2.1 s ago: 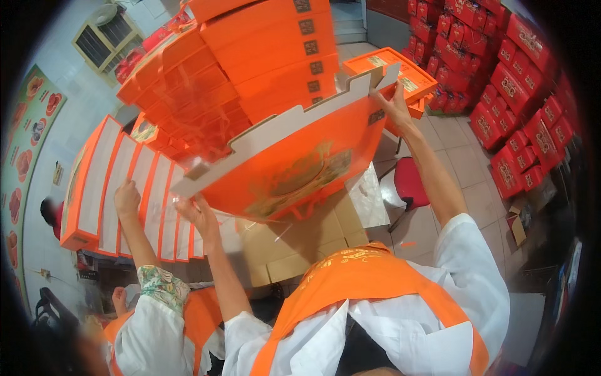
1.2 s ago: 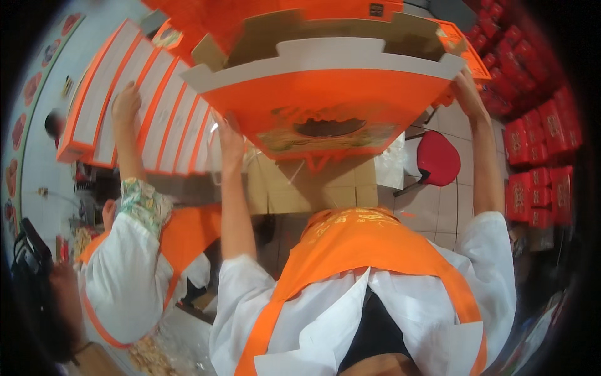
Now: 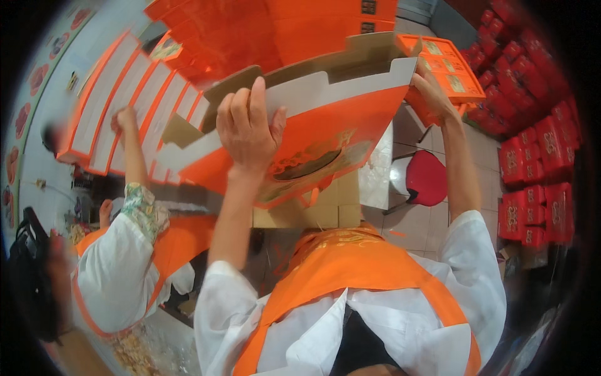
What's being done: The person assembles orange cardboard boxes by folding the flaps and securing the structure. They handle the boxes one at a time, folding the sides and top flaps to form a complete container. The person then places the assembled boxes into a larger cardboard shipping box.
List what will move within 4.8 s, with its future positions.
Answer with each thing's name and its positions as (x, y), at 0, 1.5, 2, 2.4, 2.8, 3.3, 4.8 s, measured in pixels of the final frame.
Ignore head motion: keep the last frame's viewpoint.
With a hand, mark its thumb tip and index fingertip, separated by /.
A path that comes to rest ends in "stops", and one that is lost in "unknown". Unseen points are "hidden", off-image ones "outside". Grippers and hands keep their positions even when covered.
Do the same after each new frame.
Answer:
orange gift carton with ribbon handles and landscape print: (300, 127) (300, 136) (308, 133) (307, 133) (307, 135) (306, 137) (312, 147)
left hand: (278, 102)/(261, 83) (207, 120)/(197, 107) (229, 122)/(206, 99) (226, 113)/(213, 88) (222, 129)/(210, 95) (217, 129)/(206, 99) (258, 129)/(260, 103)
right hand: (407, 74)/(403, 50) (416, 113)/(403, 112) (419, 115)/(407, 115) (416, 118)/(404, 113) (419, 118)/(408, 116) (417, 120)/(404, 119) (393, 119)/(380, 91)

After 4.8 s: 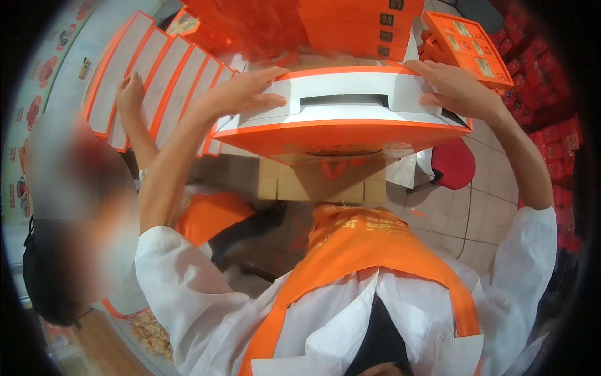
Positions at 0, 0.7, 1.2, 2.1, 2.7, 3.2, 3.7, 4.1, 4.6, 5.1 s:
orange gift carton with ribbon handles and landscape print: (340, 120) (344, 125) (347, 124) (346, 127) (348, 114) (350, 113) (352, 41) (337, 106) (342, 85) (347, 78)
left hand: (282, 100)/(284, 73) (275, 100)/(289, 62) (269, 89)/(275, 67) (272, 104)/(272, 80) (188, 112)/(218, 100) (205, 106)/(224, 88) (215, 107)/(231, 93) (246, 132)/(247, 117) (243, 114)/(236, 110) (308, 74)/(304, 81)
right hand: (425, 97)/(412, 66) (423, 105)/(405, 61) (420, 105)/(408, 66) (416, 111)/(401, 68) (467, 67)/(441, 48) (488, 71)/(454, 61) (502, 80)/(476, 54) (435, 105)/(425, 96) (432, 88)/(427, 80) (461, 56)/(470, 44)

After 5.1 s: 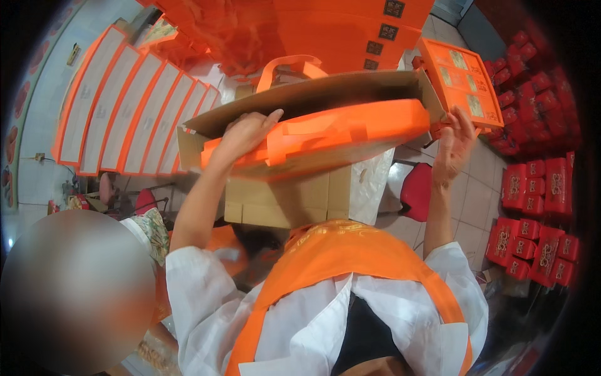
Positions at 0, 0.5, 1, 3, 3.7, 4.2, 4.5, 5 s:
orange gift carton with ribbon handles and landscape print: (310, 127) (309, 132) (298, 130) (320, 136) (318, 130) (320, 139) stops
left hand: (268, 122)/(265, 127) (291, 129)/(275, 133) (315, 156)/(300, 148) (310, 110)/(300, 102) (307, 110)/(300, 100) (315, 115)/(307, 109) stops
right hand: (444, 126)/(460, 113) (350, 155)/(359, 142) (335, 78)/(329, 61) (422, 82)/(428, 82) (437, 90)/(427, 79) (414, 109)/(419, 100) (412, 114)/(415, 107) (422, 123)/(427, 124)

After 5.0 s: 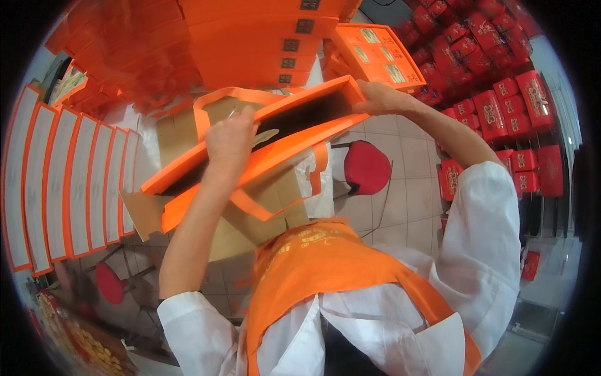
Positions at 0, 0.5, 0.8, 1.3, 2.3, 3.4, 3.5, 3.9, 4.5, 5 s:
orange gift carton with ribbon handles and landscape print: (265, 152) (263, 150) (255, 150) (247, 154) (248, 154) (246, 155) (243, 158) (248, 156) (278, 195) (231, 153)
left hand: (255, 125)/(244, 121) (252, 124)/(243, 119) (250, 125)/(244, 124) (225, 126)/(223, 108) (165, 191)/(153, 178) (176, 218)/(174, 218) (173, 223)/(172, 226) (156, 201)/(147, 193) (191, 251)/(181, 235) (260, 251)/(237, 240)
right hand: (360, 105)/(365, 104) (363, 39)/(357, 19) (297, 98)/(284, 78) (249, 122)/(244, 112) (249, 122)/(251, 114) (259, 136)/(254, 122) (258, 139)/(253, 126) (257, 134)/(248, 114) (378, 138)/(366, 123) (339, 177)/(337, 168)

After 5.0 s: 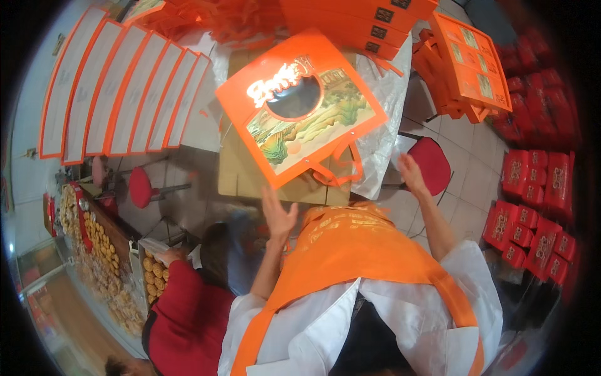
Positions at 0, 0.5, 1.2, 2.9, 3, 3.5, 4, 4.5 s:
orange gift carton with ribbon handles and landscape print: (300, 108) (300, 108) (300, 108) (300, 108) (300, 108) (306, 94) (345, 101) (351, 118)
orange tray of small decorated boxes: (472, 60) (472, 60) (482, 62) (422, 179) (419, 183) (398, 195) (385, 191) (390, 192)
left hand: (292, 203)/(273, 185) (314, 155)/(316, 148) (329, 129)/(315, 112) (358, 179)/(362, 153) (361, 180)/(364, 154) (300, 145)/(305, 130) (312, 108)/(324, 125) (318, 128)/(330, 146)
right hand: (398, 165)/(400, 155) (410, 193)/(407, 190) (457, 97)/(454, 97) (456, 208)/(447, 197) (453, 212)/(445, 202) (429, 247)/(423, 237) (416, 239)/(409, 232) (417, 236)/(413, 228)

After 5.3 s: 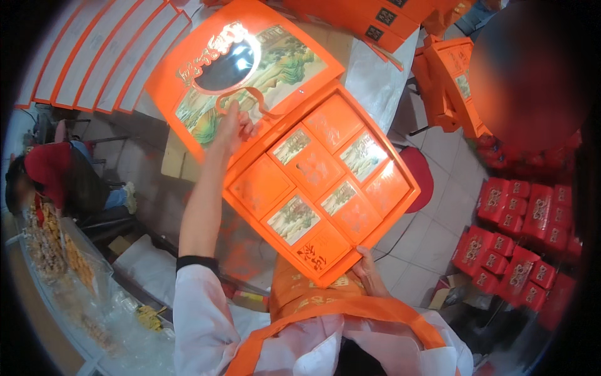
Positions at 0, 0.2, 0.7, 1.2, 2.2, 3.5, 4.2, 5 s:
orange gift carton with ribbon handles and landscape print: (244, 83) (241, 82) (243, 94) (240, 91) (256, 78) (252, 98) (254, 97) (258, 97)
orange tray of small decorated boxes: (321, 183) (327, 179) (316, 174) (311, 169) (332, 164) (312, 173) (316, 181) (311, 173)
left hand: (234, 100)/(239, 120) (244, 107)/(252, 129) (234, 197)/(227, 179) (203, 165)/(218, 160) (201, 165)/(206, 169) (207, 164)/(223, 161) (233, 169)/(222, 164) (215, 150)/(216, 151)
right hand: (358, 246)/(350, 237) (364, 244)/(353, 239) (361, 63)/(355, 65) (314, 48)/(312, 54) (324, 61)/(320, 66) (339, 71)/(335, 78) (347, 72)/(340, 76) (347, 74)/(343, 74)

